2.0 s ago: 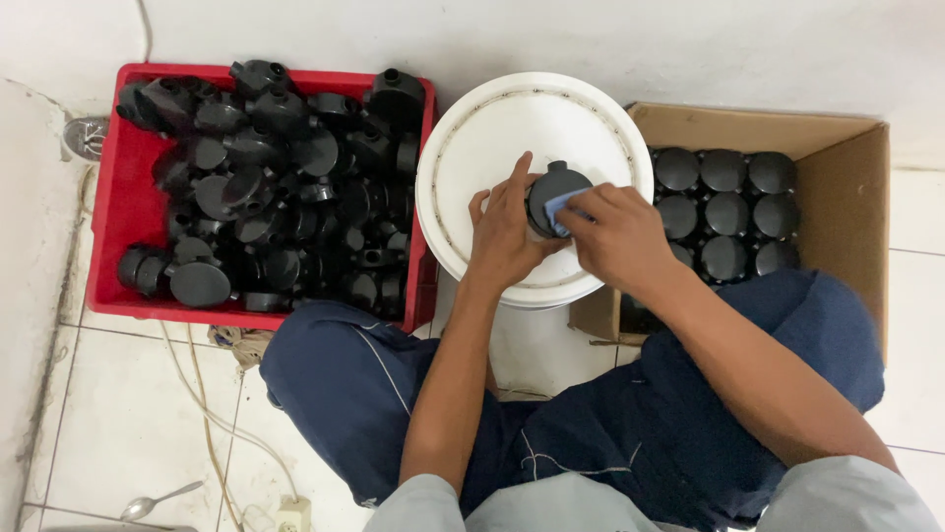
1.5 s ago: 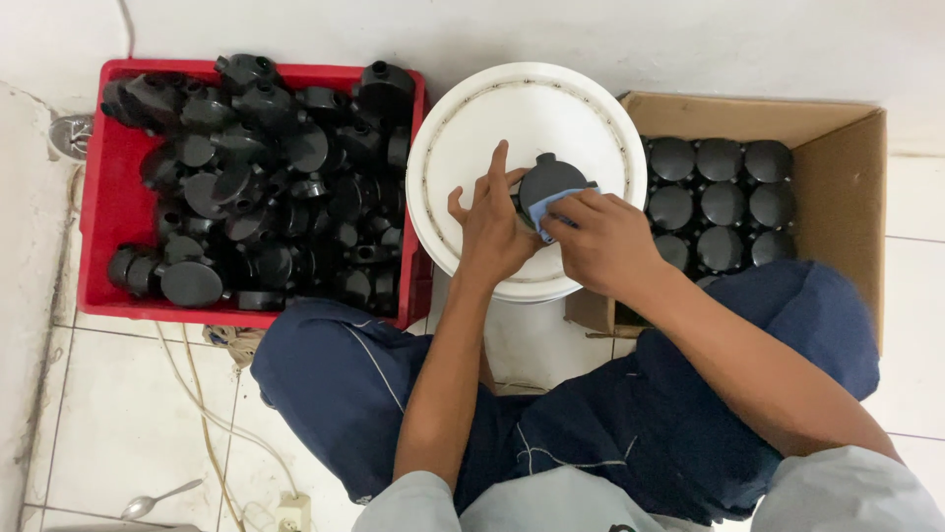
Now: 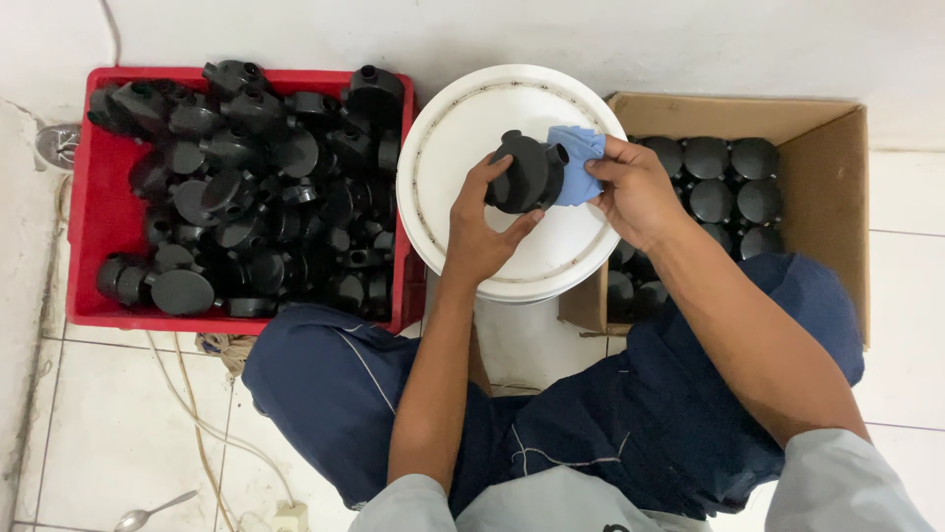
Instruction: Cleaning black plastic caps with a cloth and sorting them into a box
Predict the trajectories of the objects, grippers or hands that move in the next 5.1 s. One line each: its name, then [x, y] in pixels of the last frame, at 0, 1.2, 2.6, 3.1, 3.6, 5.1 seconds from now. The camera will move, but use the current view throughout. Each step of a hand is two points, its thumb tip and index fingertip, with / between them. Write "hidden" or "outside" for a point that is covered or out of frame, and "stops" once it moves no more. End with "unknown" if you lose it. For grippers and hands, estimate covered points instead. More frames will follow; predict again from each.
black plastic cap: [524, 174] [712, 164] [628, 146] [630, 144] stops
blue cloth: [577, 161] [562, 186] stops
left hand: [543, 212]/[509, 154] [676, 199]/[670, 170] [643, 182]/[642, 169] [642, 186]/[635, 172] [686, 142]/[659, 139] [354, 95]/[360, 88]
right hand: [587, 168]/[576, 146] [725, 194]/[776, 137] [641, 153]/[653, 145] [647, 146]/[662, 135] [709, 114]/[721, 105] [380, 102]/[367, 72]

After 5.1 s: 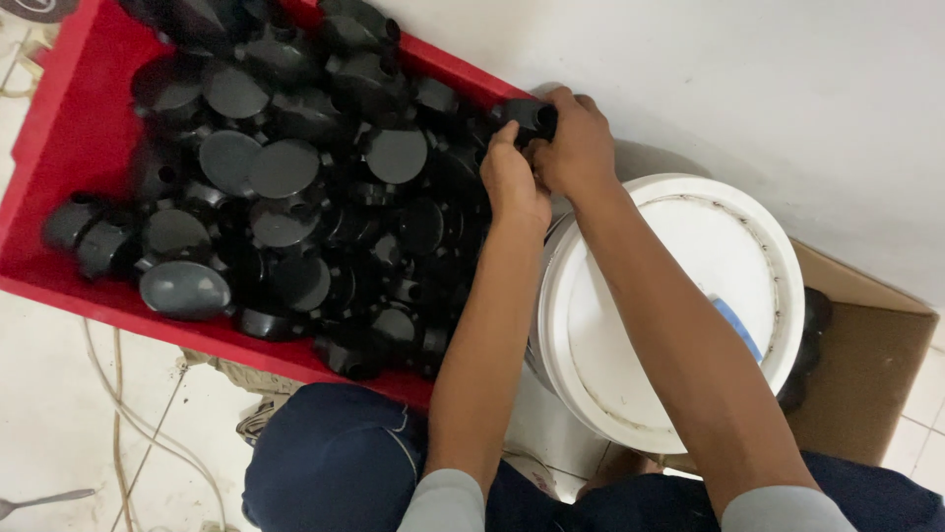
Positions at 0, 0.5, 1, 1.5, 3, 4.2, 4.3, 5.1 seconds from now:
black plastic cap: [526, 121] [548, 120] [719, 307] [687, 341] [726, 363] [717, 371] [714, 361] [721, 365]
blue cloth: [737, 328] [737, 328] [737, 328] [718, 338] [735, 397] [746, 361] [757, 356] [729, 328]
left hand: [516, 124]/[521, 114] [506, 132]/[488, 114] [740, 391]/[704, 257] [699, 404]/[682, 310] [750, 379]/[750, 379] [750, 405]/[715, 316] [732, 423]/[708, 313] [714, 426]/[723, 318]
right hand: [544, 145]/[540, 99] [589, 180]/[585, 119] [746, 359]/[777, 340] [763, 356]/[783, 336] [808, 451]/[822, 453] [790, 375]/[772, 347] [795, 367]/[780, 339] [755, 374]/[742, 352]

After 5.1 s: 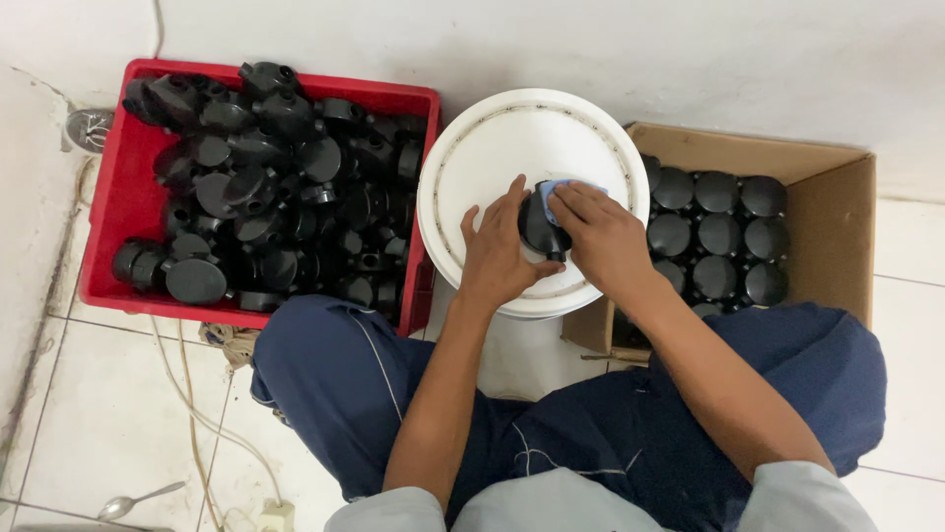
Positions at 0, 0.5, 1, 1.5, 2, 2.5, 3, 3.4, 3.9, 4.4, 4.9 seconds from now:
blue cloth: [563, 197] [568, 201] [567, 206] [565, 231] [554, 228] [579, 223] [548, 203] [556, 226] [580, 210] [591, 208] [586, 201]
right hand: [573, 217]/[552, 202] [583, 225]/[559, 206] [581, 231]/[555, 214] [571, 258]/[547, 242] [560, 258]/[536, 244] [588, 255]/[563, 232] [549, 230]/[527, 212] [553, 256]/[537, 238] [597, 235]/[580, 205] [607, 217]/[593, 207] [597, 212]/[589, 208]

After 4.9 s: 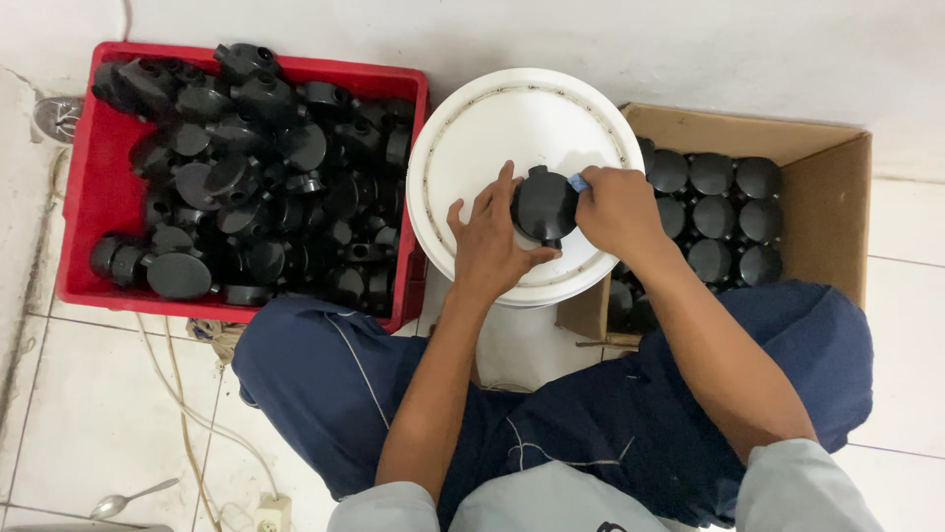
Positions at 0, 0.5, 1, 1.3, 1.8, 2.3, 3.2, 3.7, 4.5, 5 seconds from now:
blue cloth: [579, 183] [582, 228] [583, 216] [583, 207] [575, 176] [608, 172] [575, 180] [582, 182] [588, 164] [576, 174]
left hand: [558, 259]/[507, 166] [559, 255]/[514, 173] [555, 252]/[515, 176] [554, 250]/[516, 178] [540, 260]/[532, 177] [554, 250]/[554, 193] [552, 250]/[564, 205] stops
right hand: [591, 194]/[582, 191] [594, 211]/[591, 211] [593, 212]/[590, 212] [595, 203]/[593, 206] [583, 189]/[575, 177] [626, 182]/[613, 161] [591, 181]/[571, 170] [595, 188]/[585, 189] [601, 175]/[585, 155] [589, 180]/[577, 178]

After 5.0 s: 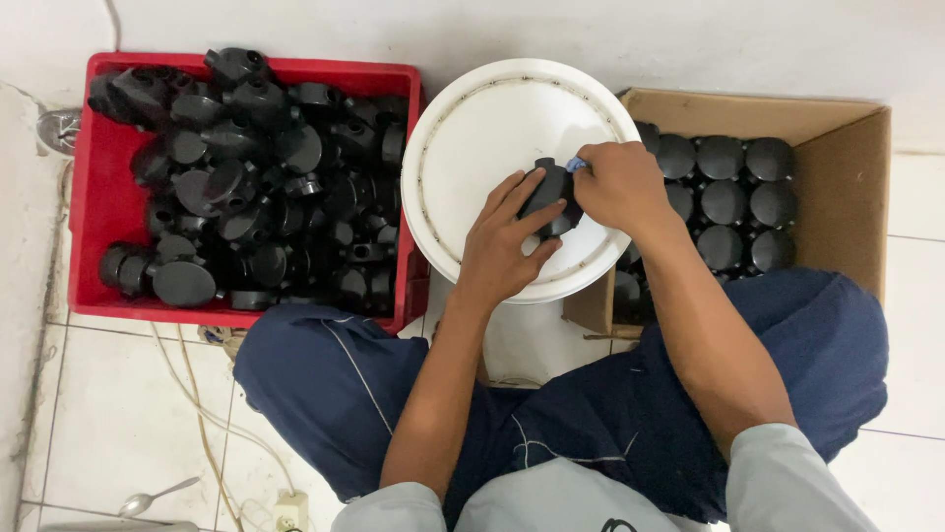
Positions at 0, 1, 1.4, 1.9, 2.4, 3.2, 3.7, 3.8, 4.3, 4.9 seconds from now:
black plastic cap: [551, 199] [557, 199] [558, 202] [557, 199] [554, 186] [536, 183] [532, 186] [526, 188] [528, 188] [539, 181]
blue cloth: [576, 166] [625, 152] [566, 160] [573, 157] [624, 133] [545, 169] [545, 157] [536, 165] [539, 161] [538, 184]
left hand: [556, 240]/[564, 204] [532, 236]/[563, 213] [561, 243]/[567, 211] [555, 236]/[562, 214] [511, 194]/[517, 172] [548, 220]/[511, 154] [547, 228]/[511, 162] [544, 230]/[507, 163] [543, 228]/[504, 159] [538, 226]/[504, 162]
right hand: [589, 172]/[577, 170] [645, 163]/[630, 142] [581, 163]/[563, 154] [586, 164]/[579, 159] [613, 139]/[621, 118] [564, 185]/[543, 164] [558, 178]/[536, 164] [538, 201]/[517, 188] [532, 194]/[517, 180] [544, 218]/[516, 203]

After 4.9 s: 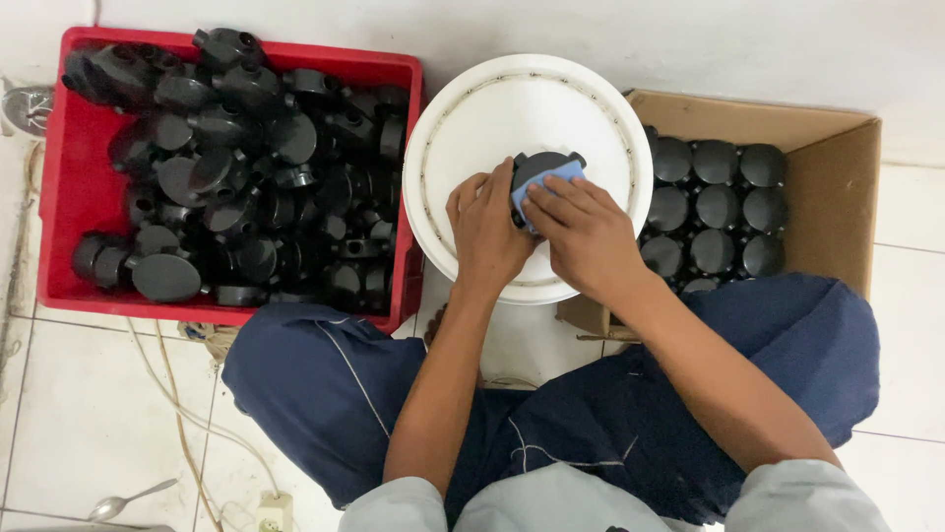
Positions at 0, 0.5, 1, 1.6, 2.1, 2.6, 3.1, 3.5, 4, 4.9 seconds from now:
black plastic cap: [543, 183] [543, 187] [548, 196] [556, 202] [555, 203] [552, 200] [552, 211] [542, 210] [541, 205] [548, 208]
blue cloth: [545, 188] [558, 162] [566, 177] [585, 181] [584, 188] [623, 187] [617, 236] [602, 219] [583, 216] [606, 209]
left hand: [540, 229]/[509, 163] [550, 234]/[518, 154] [549, 241]/[525, 153] [556, 231]/[541, 164] [556, 226]/[546, 170] [548, 225]/[531, 172] [542, 230]/[547, 189] [541, 235]/[541, 189] [533, 222]/[542, 180] [543, 220]/[542, 178]
right hand: [550, 222]/[523, 206] [585, 182]/[558, 153] [579, 195]/[561, 159] [602, 203]/[584, 166] [604, 207]/[583, 171] [641, 194]/[630, 166] [607, 220]/[593, 208] [618, 224]/[589, 218] [590, 220]/[578, 199] [613, 223]/[590, 211]

